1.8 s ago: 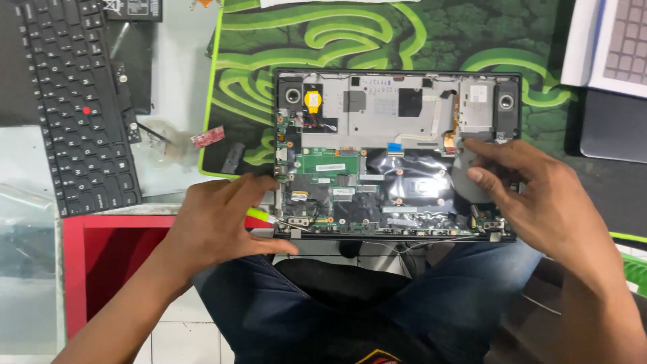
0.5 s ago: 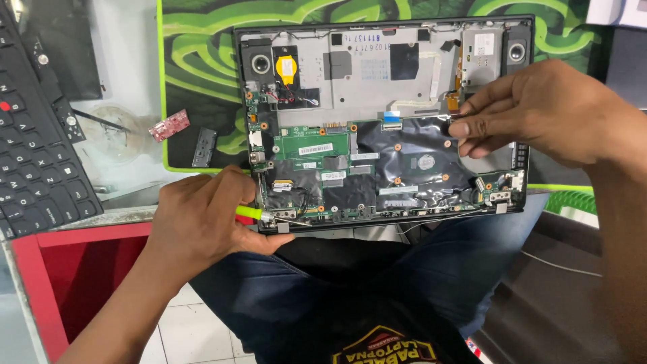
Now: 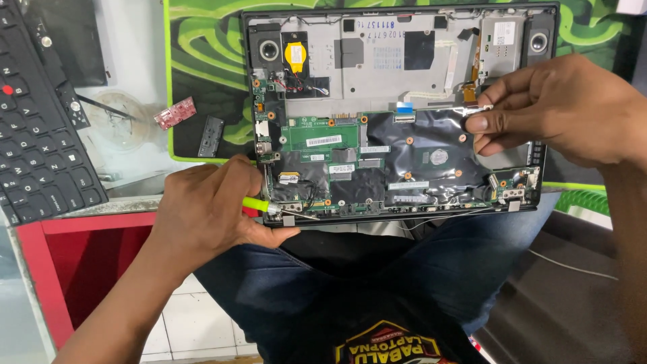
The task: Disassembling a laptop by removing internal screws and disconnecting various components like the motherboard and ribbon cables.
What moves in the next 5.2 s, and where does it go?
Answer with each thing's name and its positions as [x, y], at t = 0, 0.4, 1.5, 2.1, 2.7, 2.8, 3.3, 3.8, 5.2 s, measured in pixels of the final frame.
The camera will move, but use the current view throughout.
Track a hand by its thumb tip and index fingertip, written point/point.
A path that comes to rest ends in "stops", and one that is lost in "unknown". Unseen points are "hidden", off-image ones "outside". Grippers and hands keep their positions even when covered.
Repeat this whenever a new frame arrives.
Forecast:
neon green screwdriver: [261, 205] [262, 205] [343, 232] hidden hidden hidden hidden hidden hidden
left hand: [305, 232]/[245, 193] [306, 233]/[245, 193] [334, 237]/[345, 249] [391, 246]/[378, 261] [405, 254]/[393, 267] [393, 247]/[384, 264] [383, 228]/[395, 240] [354, 240]/[337, 244] [393, 254]/[396, 210]
right hand: [473, 127]/[477, 120] [471, 123]/[478, 111] [413, 226]/[382, 208] [414, 222]/[400, 222] [408, 229]/[391, 212] [408, 228]/[387, 212] [426, 216]/[397, 221] [405, 217]/[405, 223] [391, 231]/[393, 215]

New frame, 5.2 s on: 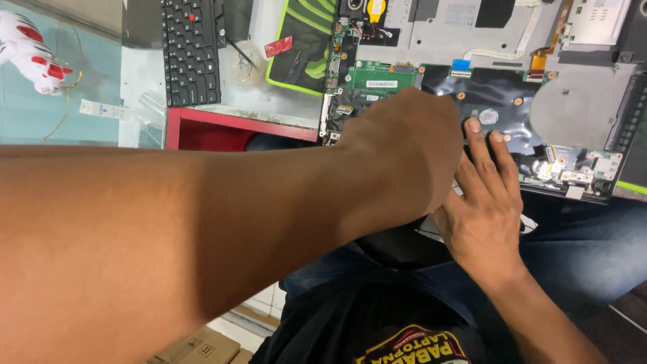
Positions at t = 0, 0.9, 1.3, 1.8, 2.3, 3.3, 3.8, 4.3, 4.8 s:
neon green screwdriver: hidden hidden hidden hidden hidden hidden [335, 56] [235, 33] [250, 44]
left hand: [417, 185]/[434, 154] [438, 149]/[450, 180] [424, 137]/[422, 184] [434, 128]/[420, 166] [420, 123]/[417, 170] [398, 146]/[414, 147] [331, 61]/[319, 43] [224, 59]/[232, 64] [240, 56]/[238, 63]
right hand: [426, 178]/[432, 162] [427, 149]/[449, 142] [452, 158]/[468, 156] [455, 162]/[468, 164] [411, 158]/[423, 166] [431, 153]/[425, 167] [430, 129]/[429, 126] outside outside

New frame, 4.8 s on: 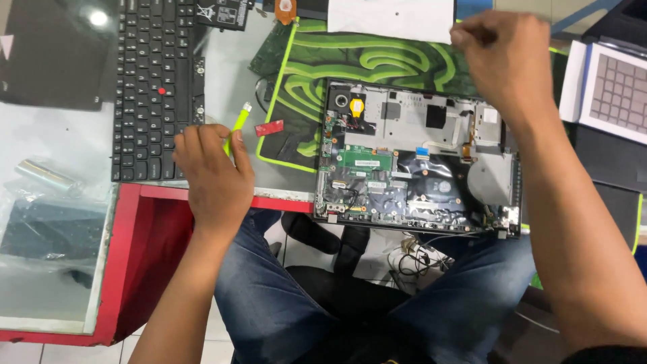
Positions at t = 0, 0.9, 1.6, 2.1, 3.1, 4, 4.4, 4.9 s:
neon green screwdriver: [240, 122] [241, 126] [241, 126] [241, 126] [255, 133] [369, 223] hidden hidden
left hand: [233, 134]/[227, 140] [404, 159]/[397, 149] [408, 159]/[396, 157] [412, 158]/[398, 157] [243, 140]/[242, 137] [356, 230]/[373, 226] [404, 235]/[394, 243] [400, 236]/[396, 248]
right hand: [455, 32]/[455, 30] [482, 260]/[487, 204] [472, 252]/[489, 207] [475, 247]/[492, 208] [411, 229]/[404, 226] [432, 241]/[395, 218] [391, 240]/[390, 186] [397, 233]/[387, 184]

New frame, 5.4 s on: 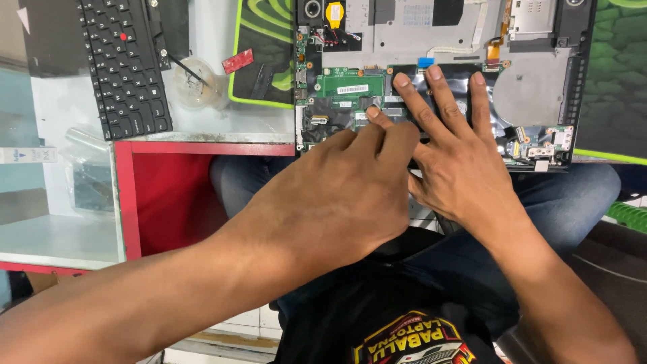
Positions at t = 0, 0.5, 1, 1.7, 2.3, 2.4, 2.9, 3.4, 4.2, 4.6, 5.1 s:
neon green screwdriver: hidden hidden hidden hidden hidden hidden hidden [336, 120] hidden hidden [267, 82]
left hand: [392, 167]/[386, 145] [360, 163]/[345, 186] [374, 162]/[370, 154] [380, 171]/[402, 159] [366, 172]/[399, 161] [375, 157]/[383, 153] [356, 158]/[364, 158] [326, 119]/[283, 135] [354, 159]/[369, 161] [374, 155]/[393, 136] [243, 111]/[245, 93]
right hand: [380, 167]/[371, 110] [380, 169]/[371, 109] [383, 163]/[370, 109] [380, 162]/[373, 111] [381, 166]/[373, 111] [384, 166]/[384, 124] [371, 170]/[376, 130] [385, 147]/[391, 139] [388, 97]/[379, 95] [382, 97]/[381, 98] [404, 70]/[407, 68]

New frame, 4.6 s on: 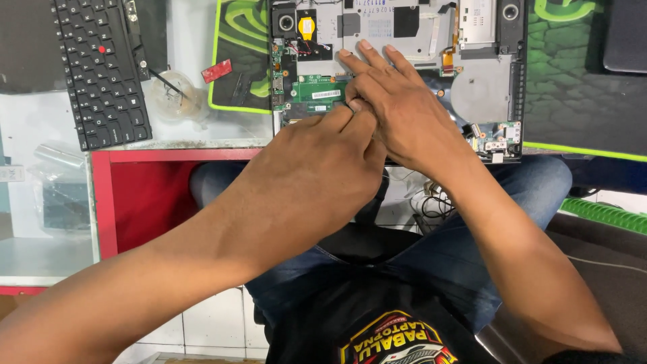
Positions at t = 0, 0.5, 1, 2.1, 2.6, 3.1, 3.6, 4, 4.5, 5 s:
neon green screwdriver: hidden [245, 90] [216, 66] [250, 79] [205, 43] [71, 8] [226, 75] [215, 79] [218, 104] [227, 128]
black and green desk mat: [548, 73] [548, 73] [548, 73] [548, 73] [548, 73] [548, 73] [548, 73] outside outside outside
left hand: [346, 153]/[363, 135] [223, 118]/[224, 101] [219, 74]/[212, 63] [251, 94]/[237, 92] [222, 50]/[215, 48] [103, 21]/[59, 13] [232, 81]/[211, 88] [227, 86]/[229, 99] [225, 110]/[227, 118] [237, 127]/[215, 155]
right hand: [352, 102]/[352, 103] [370, 76]/[374, 76] outside outside [548, 120]/[561, 100] [505, 140]/[543, 124] [455, 159]/[520, 139] [450, 157]/[523, 143] [433, 159]/[522, 145] [438, 171]/[523, 158]

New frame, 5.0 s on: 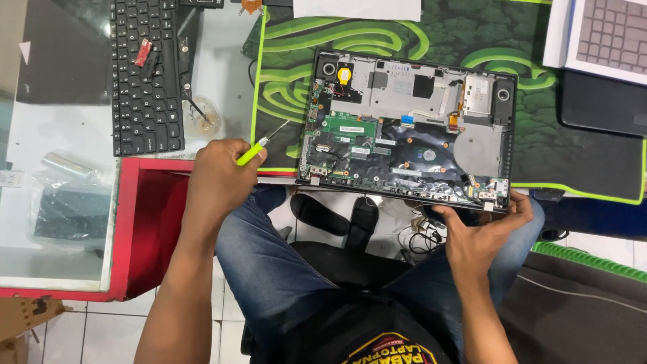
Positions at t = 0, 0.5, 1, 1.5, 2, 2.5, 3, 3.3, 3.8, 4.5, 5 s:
neon green screwdriver: [254, 152] [252, 162] [254, 163] [324, 164] [379, 177] hidden hidden hidden hidden hidden hidden
black and green desk mat: [455, 59] [455, 56] [527, 125] stops
left hand: [262, 152]/[240, 174] [264, 161]/[225, 182] [254, 180]/[244, 167] [322, 170]/[323, 158] [351, 187]/[366, 181] [356, 181]/[374, 178] [390, 187]/[395, 197] [403, 181]/[414, 165] [427, 175]/[417, 183] [414, 182]/[429, 178] [407, 171]/[405, 195]
right hand: [437, 202]/[509, 194] [439, 196]/[510, 176] [436, 192]/[514, 177] [370, 190]/[380, 162] [371, 189]/[383, 162] [374, 188]/[384, 161] [401, 179]/[395, 159] [400, 179]/[394, 155] [393, 193]/[407, 169] [401, 192]/[413, 177] [409, 187]/[418, 179]

